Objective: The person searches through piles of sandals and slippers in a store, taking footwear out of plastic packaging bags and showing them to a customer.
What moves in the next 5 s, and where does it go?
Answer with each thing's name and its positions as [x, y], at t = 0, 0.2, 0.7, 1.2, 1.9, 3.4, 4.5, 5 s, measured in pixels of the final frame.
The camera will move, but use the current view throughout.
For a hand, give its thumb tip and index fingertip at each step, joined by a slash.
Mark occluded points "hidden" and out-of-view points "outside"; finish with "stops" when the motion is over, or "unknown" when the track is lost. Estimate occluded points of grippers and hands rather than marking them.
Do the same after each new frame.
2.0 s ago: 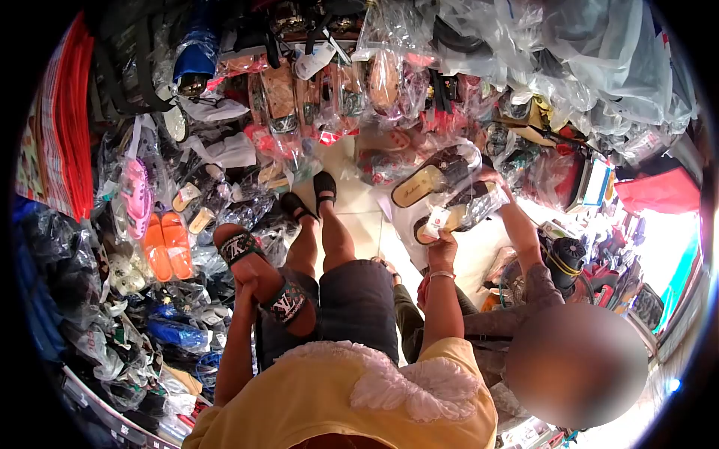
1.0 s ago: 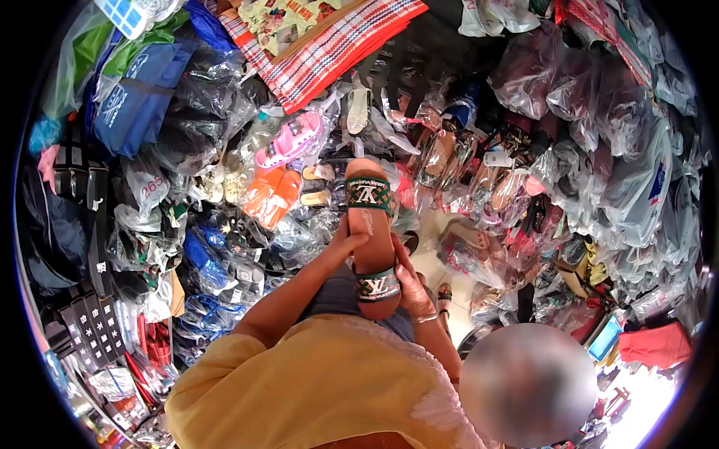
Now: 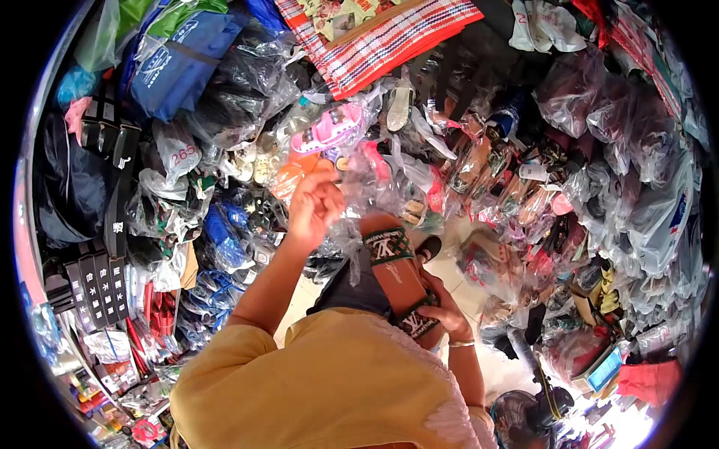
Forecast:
pair of brown slides with green patterned straps: [399, 278] [390, 249] [370, 224] [367, 204] [380, 216] [469, 161] [472, 116] [472, 116]
clear plastic bag with red top: [362, 202] [358, 212] [360, 210] [364, 196] [376, 211] [464, 155] [464, 114] [464, 114]
left hand: [302, 195]/[333, 175] [346, 270]/[377, 247] [327, 272]/[324, 251] [380, 303]/[376, 299] [380, 260]/[380, 239] [463, 183]/[466, 187] [421, 193]/[400, 188] [400, 255]/[395, 252]
right hand: [420, 312]/[422, 272] [412, 278]/[408, 246] [390, 266]/[391, 231] [379, 250]/[394, 206] [388, 256]/[403, 230] [437, 324]/[434, 322] [397, 367]/[396, 363] [371, 384]/[371, 379]

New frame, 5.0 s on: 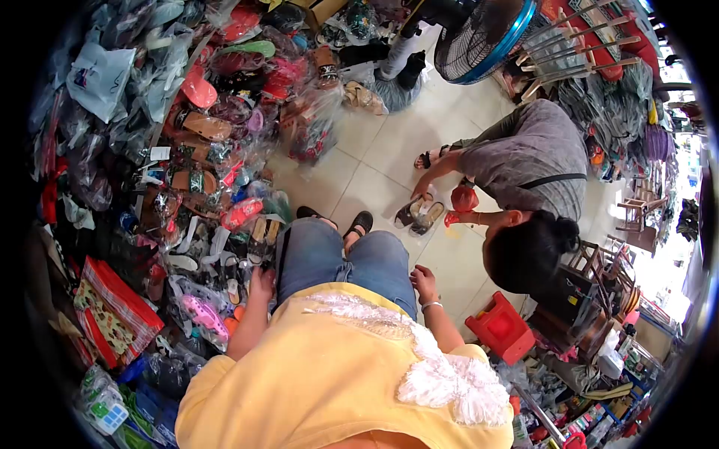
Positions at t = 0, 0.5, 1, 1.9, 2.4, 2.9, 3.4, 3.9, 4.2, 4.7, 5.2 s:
pair of black slides with tan insoles: [420, 214] [420, 214] [420, 214] [402, 193] [387, 187] [327, 157] [320, 183] [303, 213] [291, 233] [271, 271] [280, 282]
clear plastic bag with white handle strip: [420, 214] [420, 214] [420, 214] [402, 193] [388, 184] [324, 154] [317, 173] [274, 191] [271, 224] [277, 254] [290, 266]
left hand: [255, 265]/[262, 264] [368, 347]/[405, 327] [288, 320]/[354, 364] [298, 227]/[296, 219] [296, 217]/[295, 212] [315, 189]/[312, 188] [299, 196]/[302, 192] [290, 220]/[282, 214] [295, 253]/[282, 240] [316, 286]/[306, 283] [321, 304]/[311, 302]
right hand: [415, 269]/[414, 265] [409, 277]/[410, 274] [400, 274]/[401, 271] [391, 214]/[400, 217] [387, 206]/[393, 204] [344, 212]/[345, 202] [342, 233]/[350, 220] [311, 239]/[299, 228] [307, 251]/[298, 252] [318, 275]/[310, 276] [327, 288]/[314, 290]

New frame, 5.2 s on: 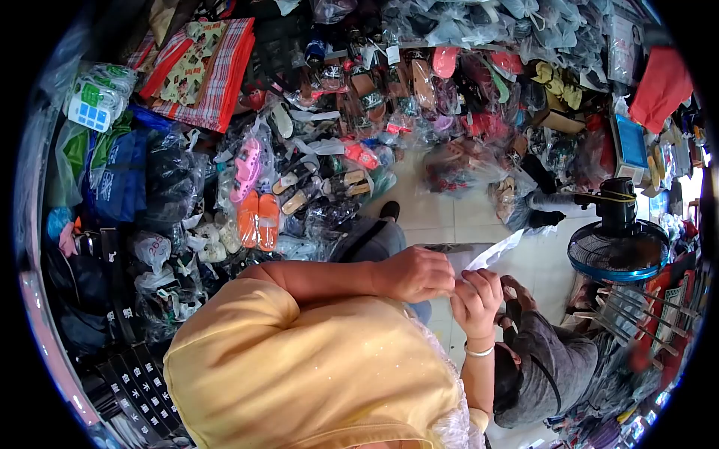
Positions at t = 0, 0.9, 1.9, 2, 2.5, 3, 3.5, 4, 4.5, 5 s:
pair of black slides with tan insoles: [447, 254] [464, 250] [470, 246] [467, 240] [441, 253] [444, 223] [458, 166] [468, 113] [451, 137] [487, 170]
clear plastic bag with white handle strip: [472, 255] [479, 258] [477, 260] [478, 256] [454, 252] [456, 224] [517, 173] [497, 137] [463, 130] [496, 156]
left hand: [444, 294]/[447, 287] [445, 306]/[451, 298] [460, 281]/[455, 273] [461, 273]/[456, 265] [455, 245]/[448, 237] [450, 201]/[443, 194] [505, 149]/[503, 143] [538, 163]/[539, 150] [532, 223]/[541, 216] [442, 98]/[440, 101]
right hand: [455, 290]/[459, 283] [501, 266]/[507, 264] [494, 276]/[503, 268] [492, 276]/[502, 269] [462, 275]/[474, 268] [461, 259]/[472, 256] [514, 206]/[529, 197] [511, 187]/[521, 172] [464, 213]/[477, 195] [498, 224]/[511, 211]

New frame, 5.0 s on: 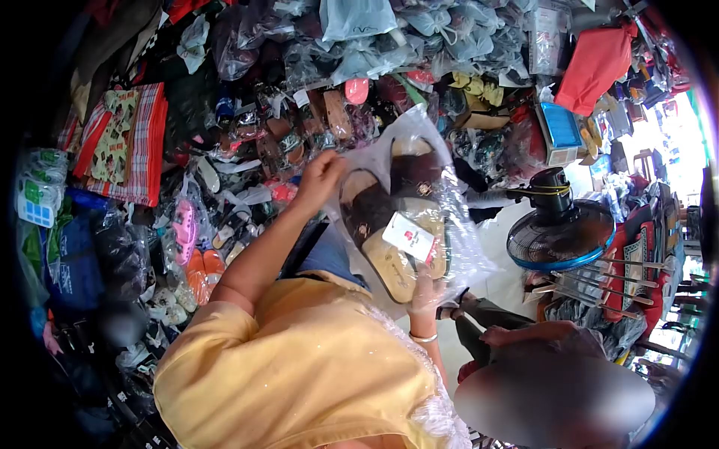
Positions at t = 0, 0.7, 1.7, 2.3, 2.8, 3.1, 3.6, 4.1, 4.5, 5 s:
pair of black slides with tan insoles: [399, 219] [393, 249] [389, 256] [398, 243] [402, 251] [398, 247] [412, 277] [415, 271] [431, 309] [423, 300]
clear plastic bag with white handle strip: [404, 208] [282, 172] [304, 210] [334, 257] [342, 251] [312, 208] [351, 241] [359, 243] [380, 271] [366, 245]
left hand: [344, 161]/[343, 161] [313, 188]/[331, 174] [384, 233]/[387, 224] [348, 238]/[348, 238] [354, 228]/[349, 227] [372, 284]/[376, 281] [395, 300]/[397, 296] [394, 317]/[395, 313] [373, 267]/[371, 259] [356, 233]/[352, 225]
right hand: [417, 268]/[428, 253] [429, 284]/[434, 267] [405, 267]/[408, 259] [420, 268]/[424, 260] [424, 270]/[425, 265] [418, 267]/[421, 260] [428, 291]/[431, 287] [426, 298]/[430, 293] [453, 322]/[461, 321] [379, 329]/[380, 329]

